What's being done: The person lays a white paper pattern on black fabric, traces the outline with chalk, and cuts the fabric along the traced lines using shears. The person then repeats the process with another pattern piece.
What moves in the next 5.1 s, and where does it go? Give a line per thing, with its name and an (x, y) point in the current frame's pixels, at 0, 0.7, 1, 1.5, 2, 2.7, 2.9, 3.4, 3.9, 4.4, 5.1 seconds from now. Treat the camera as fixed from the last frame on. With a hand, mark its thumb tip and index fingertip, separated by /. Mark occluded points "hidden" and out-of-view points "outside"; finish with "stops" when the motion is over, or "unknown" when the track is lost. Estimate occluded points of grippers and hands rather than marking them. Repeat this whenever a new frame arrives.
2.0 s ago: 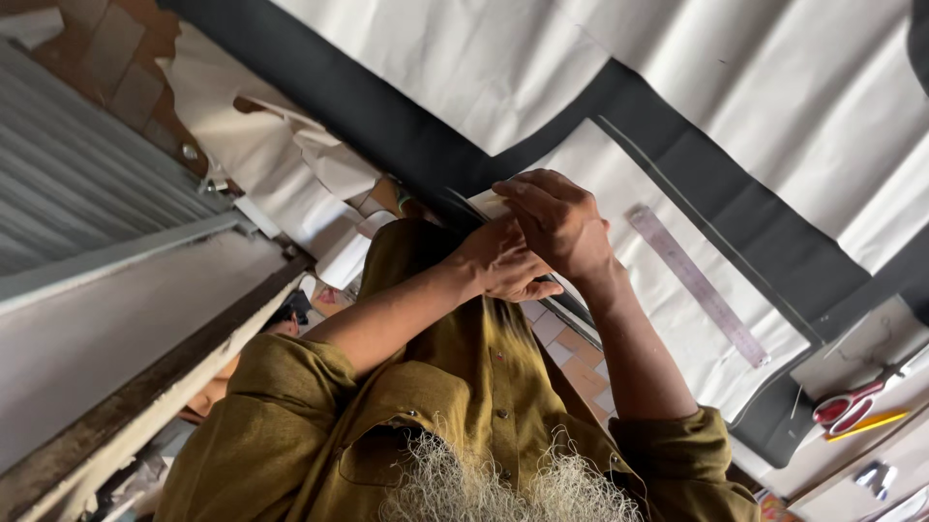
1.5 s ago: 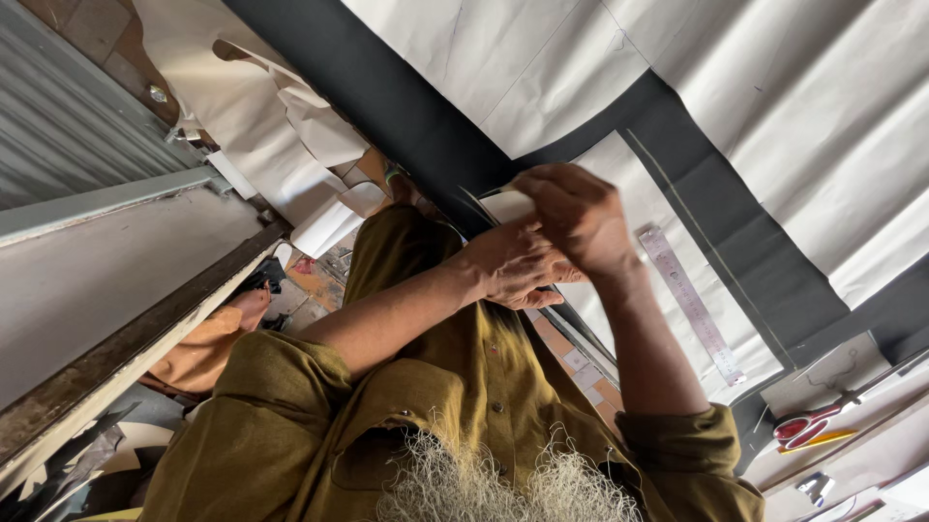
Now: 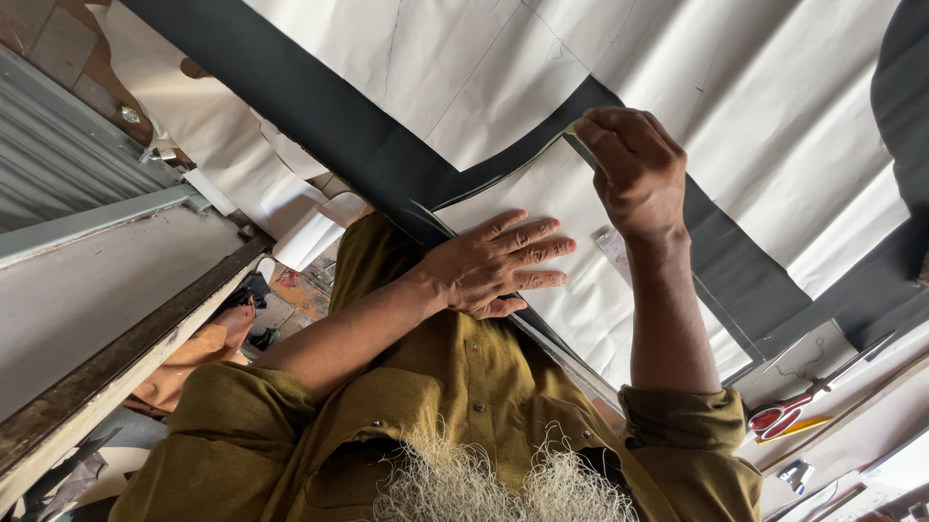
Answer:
pale yellow tailor's chalk: (570, 129) (682, 274) hidden hidden hidden hidden hidden hidden hidden hidden (799, 371)
red-handled shears: (810, 393) (810, 393) (810, 393) (810, 393) (810, 393) (810, 393) (810, 393) (810, 393) (810, 393) (810, 393) (798, 371)
large white paper pattern with curved armhole: (762, 116) (762, 116) (762, 116) (748, 85) (747, 166) (746, 173) (749, 173) (741, 175) (741, 173) (761, 182) (767, 167)
left hand: (521, 307)/(565, 274) (521, 291)/(558, 260) (539, 297)/(566, 249) (610, 43)/outside (590, 55)/(613, 16) (615, 73)/(623, 4) (612, 68)/(622, 0) (601, 75)/(615, 3) (597, 74)/(613, 6) (541, 111)/(575, 48) (471, 182)/(507, 71)
right hand: (589, 117)/(577, 134) (666, 271)/(674, 254) (799, 319)/(787, 319) (806, 239)/(806, 261) (770, 314)/(787, 311) (761, 317)/(782, 330) (769, 317)/(787, 330) (763, 314)/(778, 331) (767, 313)/(782, 327) (765, 311)/(783, 334) (747, 392)/(757, 404)

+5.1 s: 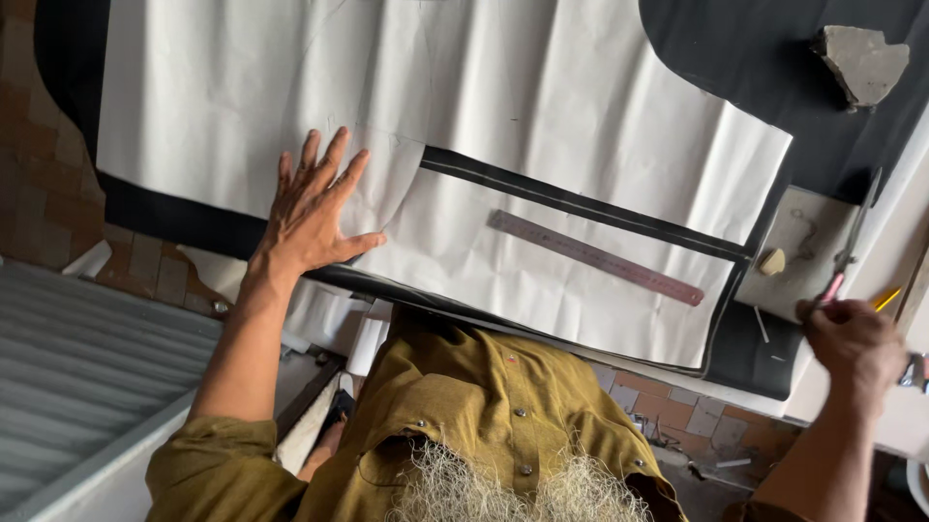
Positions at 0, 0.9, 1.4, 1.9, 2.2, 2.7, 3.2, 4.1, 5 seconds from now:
red-handled shears: (843, 261) (421, 232) (424, 219) (430, 220) (432, 214) (435, 206) (444, 194) (447, 155) (450, 137)
left hand: (379, 239)/(360, 152) (419, 93)/(440, 52) (422, 96)/(441, 56) (422, 98)/(443, 57) (420, 97)/(440, 58) (419, 102)/(439, 60) (419, 103)/(439, 62) (418, 103)/(435, 54) (420, 106)/(432, 53)
right hand: (801, 309)/(826, 317) (412, 261)/(418, 298) (407, 248)/(416, 285) (413, 252)/(422, 294) (419, 245)/(426, 285) (423, 234)/(433, 278) (430, 225)/(447, 269) (435, 188)/(460, 234) (434, 173)/(458, 214)

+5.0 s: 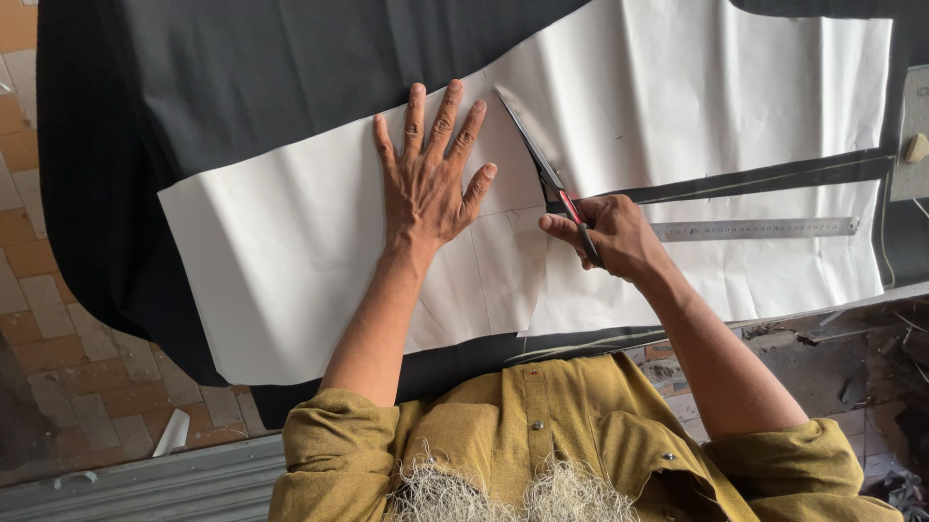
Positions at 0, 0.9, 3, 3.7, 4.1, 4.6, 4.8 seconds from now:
red-handled shears: (553, 183) (555, 170) outside outside stops
long white paper sheet: hidden (318, 252) outside outside outside outside outside
left hand: (495, 163)/(480, 105) (494, 169)/(474, 102) outside outside outside (684, 44)/outside (584, 169)/(555, 142)
right hand: (542, 222)/(573, 247) (528, 213)/(563, 236) (893, 222)/outside outside outside outside outside

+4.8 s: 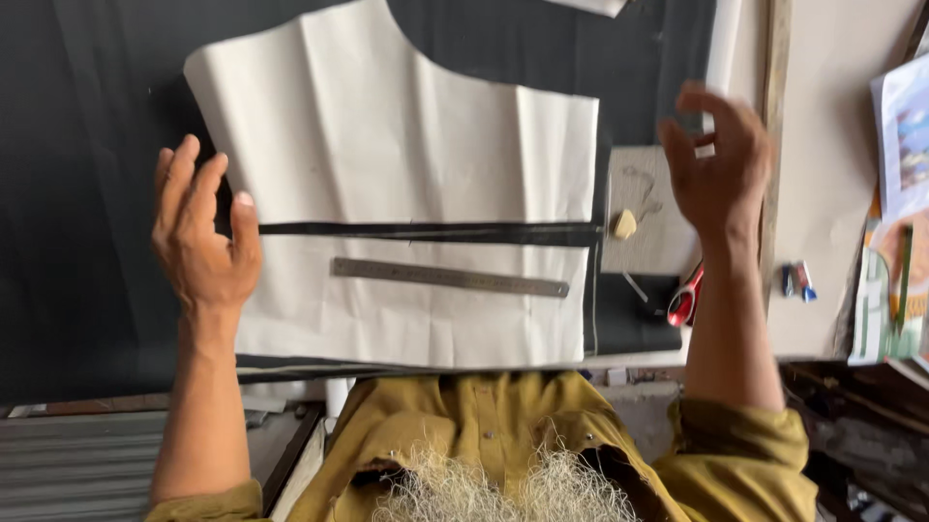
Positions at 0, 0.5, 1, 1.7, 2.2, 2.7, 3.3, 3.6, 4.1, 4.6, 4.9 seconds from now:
large white paper pattern with curved armhole: (392, 145) (393, 130) (395, 123) (392, 131) (394, 132) (393, 131) (391, 142) (392, 148) (389, 138) (396, 140) (399, 130)
left hand: (252, 191)/(231, 160) (418, 189)/(416, 127) (414, 183)/(397, 119) (406, 184)/(389, 119) (292, 182)/(245, 69) (295, 198)/(246, 77) (285, 211)/(243, 94) (276, 211)/(234, 103) (267, 209)/(230, 93) (273, 205)/(228, 83) (272, 193)/(226, 72)
right hand: (667, 125)/(683, 102) (472, 213)/(508, 161) (470, 208)/(501, 160) (487, 207)/(508, 162) (544, 202)/(554, 158) (567, 198)/(573, 159) (594, 197)/(611, 160) (591, 203)/(604, 161) (584, 199)/(596, 156) (583, 196)/(596, 152) (582, 181)/(563, 147)

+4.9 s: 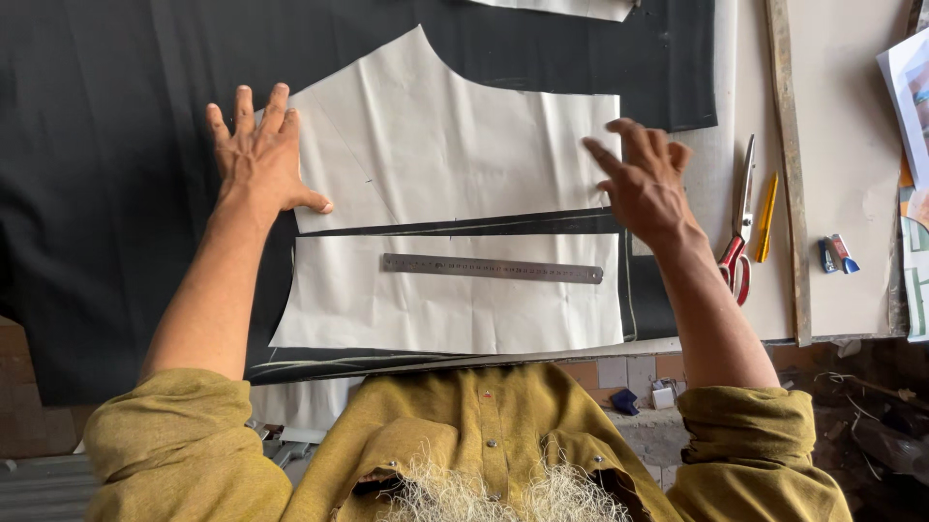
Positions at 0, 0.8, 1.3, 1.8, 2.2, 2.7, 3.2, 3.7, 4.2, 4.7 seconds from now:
pale yellow tailor's chalk: (648, 213) (648, 213) (648, 213) (641, 209) (625, 123) (619, 123) (628, 202) (610, 100) (590, 101) (618, 110)
large white paper pattern with curved armhole: (436, 148) (416, 143) (411, 149) stops
left hand: (327, 211)/(290, 112) (560, 139)/(580, 118) (603, 201)/(608, 127) (607, 207)/(609, 129) (612, 206)/(609, 130) (618, 206)/(613, 128) (610, 210)/(612, 129) (606, 206)/(608, 124) (608, 207)/(606, 125) (586, 185)/(591, 127)
right hand: (603, 179)/(583, 150) (583, 173)/(562, 168) (648, 229)/(671, 216) (638, 214)/(652, 199) (635, 121)/(637, 114) (626, 118)/(629, 112) (631, 202)/(636, 195) (622, 104)/(618, 92) (603, 101)/(595, 93) (622, 114)/(627, 110)

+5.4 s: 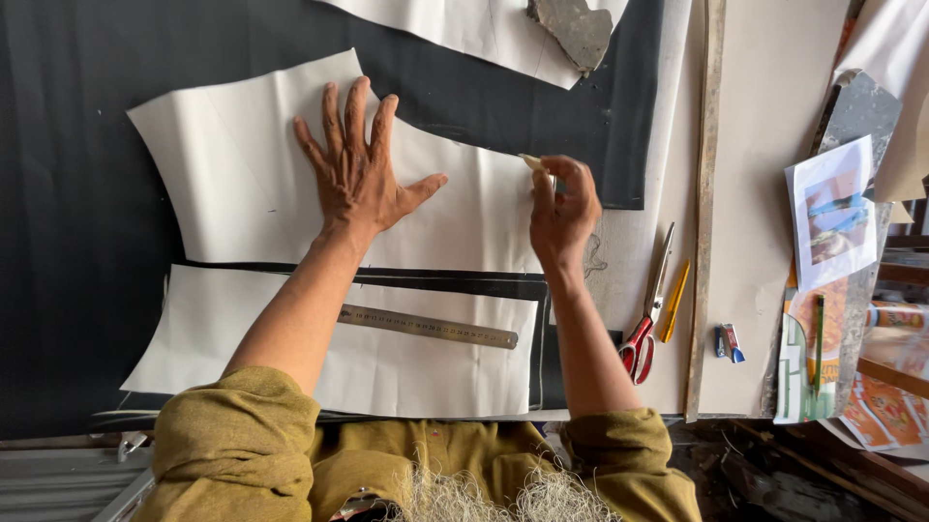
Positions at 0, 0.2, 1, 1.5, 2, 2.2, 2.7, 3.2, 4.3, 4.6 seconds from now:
pale yellow tailor's chalk: (533, 164) (511, 148) (511, 150) (465, 140) (416, 124) (403, 115) (378, 84) (372, 43) (373, 35) (425, 120)
left hand: (443, 183)/(390, 98) (444, 185)/(391, 97) (446, 184)/(392, 98) (449, 185)/(374, 94) (447, 185)/(375, 95) (445, 182)/(369, 90) (447, 179)/(366, 88) (448, 184)/(368, 89) (449, 183)/(372, 106) (445, 180)/(376, 116)
right hand: (542, 167)/(542, 162) (522, 150)/(519, 143) (525, 152)/(518, 144) (476, 140)/(473, 133) (426, 126)/(423, 116) (409, 118)/(408, 108) (383, 91)/(388, 83) (376, 50)/(388, 40) (380, 39)/(392, 24) (428, 118)/(430, 111)

